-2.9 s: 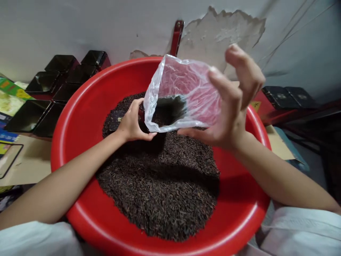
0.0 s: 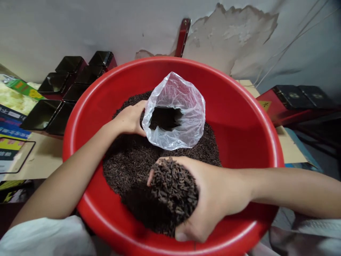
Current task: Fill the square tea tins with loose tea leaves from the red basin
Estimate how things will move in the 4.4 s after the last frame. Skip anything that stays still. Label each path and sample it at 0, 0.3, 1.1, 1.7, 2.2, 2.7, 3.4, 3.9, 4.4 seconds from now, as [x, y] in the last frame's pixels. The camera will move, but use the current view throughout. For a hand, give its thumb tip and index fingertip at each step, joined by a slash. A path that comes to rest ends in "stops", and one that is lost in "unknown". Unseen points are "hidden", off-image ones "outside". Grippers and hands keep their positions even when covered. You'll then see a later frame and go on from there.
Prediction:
clear plastic liner bag: [174, 112] [167, 113] [176, 116] [177, 111] [177, 110] [180, 108] [178, 111] [180, 111] [177, 119]
handful of dark tea leaves: [174, 189] [198, 112] [168, 111] hidden hidden hidden [172, 168] [177, 172] [204, 80]
right hand: [184, 252]/[155, 206] [177, 155]/[161, 128] [170, 121]/[159, 107] unknown

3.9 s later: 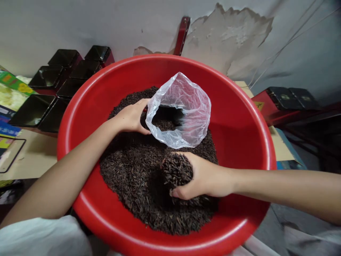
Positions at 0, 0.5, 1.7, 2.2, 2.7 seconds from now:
clear plastic liner bag: [179, 110] [176, 118] [176, 122] [179, 114] [176, 114]
handful of dark tea leaves: [177, 170] [209, 76] [184, 97] [170, 117] hidden
right hand: [175, 200]/[165, 178] [187, 109]/[196, 102] [168, 111]/[168, 98] [164, 123]/[163, 114] [168, 130]/[177, 137]

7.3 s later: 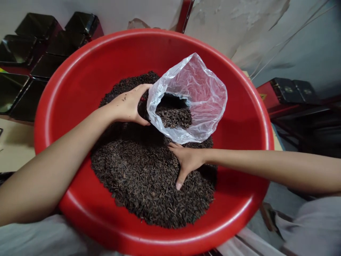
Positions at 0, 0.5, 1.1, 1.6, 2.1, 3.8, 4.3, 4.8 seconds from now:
square black tea tin: hidden [166, 109] [166, 112] [163, 112] [162, 112] [168, 115] stops
clear plastic liner bag: hidden [187, 97] [188, 102] [179, 98] [178, 114] [185, 104] [186, 108] [185, 107]
handful of dark tea leaves: hidden hidden [167, 169] [235, 123] [202, 77] hidden hidden [154, 163]
right hand: [179, 192]/[163, 150] [166, 167]/[161, 145] [167, 196]/[158, 172] [199, 159]/[188, 120] [181, 104]/[186, 66] unknown

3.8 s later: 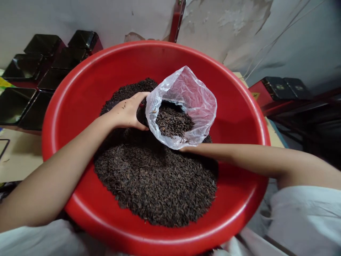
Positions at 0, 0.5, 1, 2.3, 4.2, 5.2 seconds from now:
square black tea tin: [166, 118] [167, 119] [166, 118] [164, 119] [159, 107] [167, 117]
clear plastic liner bag: [182, 107] [183, 110] [182, 110] [177, 118] [177, 88] [184, 108]
handful of dark tea leaves: hidden hidden [155, 165] [194, 84] hidden hidden
left hand: [149, 128]/[154, 97] [150, 129]/[157, 98] [149, 128]/[155, 97] [149, 129]/[155, 97] [145, 122]/[143, 90] [155, 125]/[156, 99]

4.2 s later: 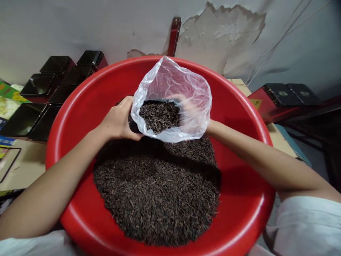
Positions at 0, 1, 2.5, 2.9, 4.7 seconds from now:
square black tea tin: [157, 117] [165, 127] [166, 131] [167, 139] [163, 130]
clear plastic liner bag: [173, 100] [181, 118] [185, 122] [187, 143] [181, 122]
left hand: [143, 132]/[142, 102] [153, 135]/[154, 110] [150, 142]/[156, 114] [153, 148]/[162, 118] [148, 142]/[155, 116]
right hand: [171, 132]/[165, 100] [190, 117]/[202, 103] [199, 193]/[185, 159] [169, 139]/[174, 140] [157, 181]/[159, 176]

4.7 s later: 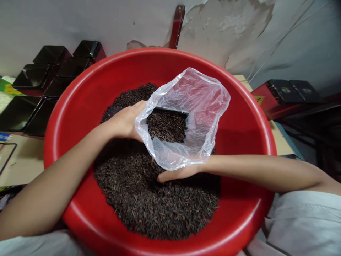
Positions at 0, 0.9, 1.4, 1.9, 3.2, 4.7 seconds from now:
clear plastic liner bag: [184, 118] [184, 117] [179, 124] [180, 108] [170, 94] [174, 113]
handful of dark tea leaves: hidden [190, 208] [200, 94] hidden hidden hidden
left hand: [150, 138]/[156, 112] [146, 136]/[155, 109] [148, 137]/[155, 106] [150, 132]/[153, 105] [162, 119]/[156, 98] [169, 128]/[164, 94]
right hand: [159, 177]/[160, 172] outside/[196, 239] [169, 122]/[175, 120] [230, 88]/[225, 75] [176, 113]/[167, 104] [187, 106]/[165, 110]

